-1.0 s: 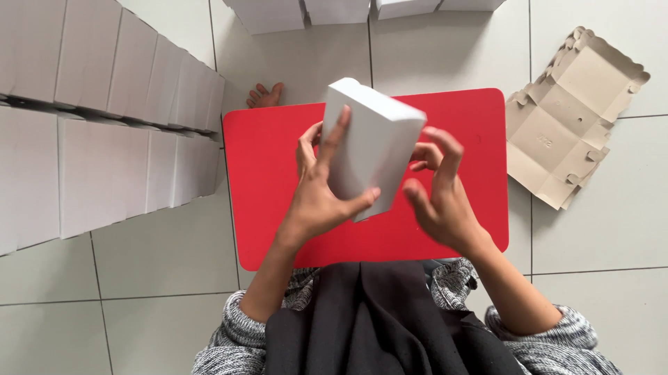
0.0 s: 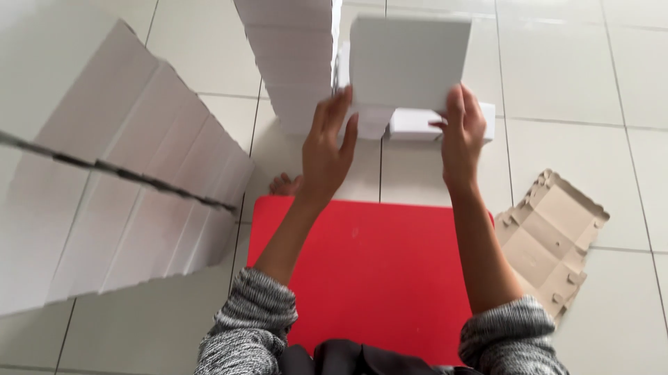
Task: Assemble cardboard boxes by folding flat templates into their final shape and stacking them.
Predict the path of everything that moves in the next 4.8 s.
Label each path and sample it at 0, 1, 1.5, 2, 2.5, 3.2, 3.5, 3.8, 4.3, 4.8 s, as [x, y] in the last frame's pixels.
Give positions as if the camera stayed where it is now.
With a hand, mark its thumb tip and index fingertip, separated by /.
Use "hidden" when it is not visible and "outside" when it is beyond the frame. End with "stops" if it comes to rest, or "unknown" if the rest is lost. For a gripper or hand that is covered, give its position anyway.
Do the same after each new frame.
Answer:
white folded cardboard box: [407, 65] [377, 62] stops
brown and white cardboard box template: [548, 242] [548, 242] [548, 242] [547, 239] [578, 233] [451, 268] [383, 268] [380, 264] [383, 283] [389, 283]
left hand: [356, 121]/[352, 91] [377, 121]/[360, 77] [492, 233]/[490, 211] [455, 273]/[456, 270] [531, 249]/[530, 249] [413, 372]/[413, 372] [342, 334]/[330, 308] [375, 322]/[374, 297] [329, 373]/[348, 341] [350, 301]/[331, 268]
right hand: [456, 99]/[452, 87] [427, 72]/[437, 67] [533, 232]/[555, 222] [516, 303]/[515, 277] [586, 287]/[574, 271] [502, 355]/[488, 343] [407, 323]/[407, 307] [391, 324]/[397, 289] outside/[420, 345] [433, 303]/[457, 273]

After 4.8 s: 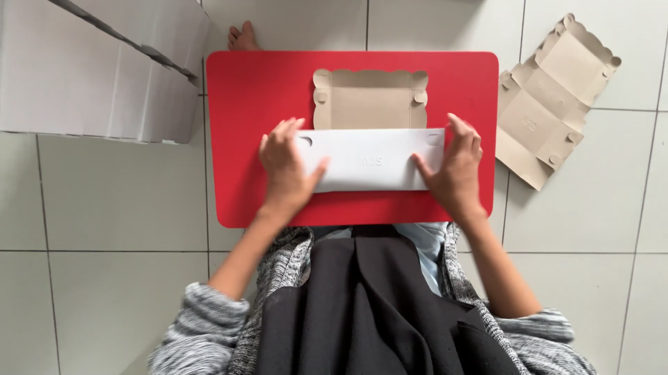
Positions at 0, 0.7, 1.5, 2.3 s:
left hand: [328, 159]/[304, 122] [361, 143]/[334, 108] [366, 145]/[358, 105] [363, 94]/[359, 92]
right hand: [418, 156]/[446, 118] [391, 108]/[394, 58] [378, 125]/[378, 98] [435, 113]/[443, 97]

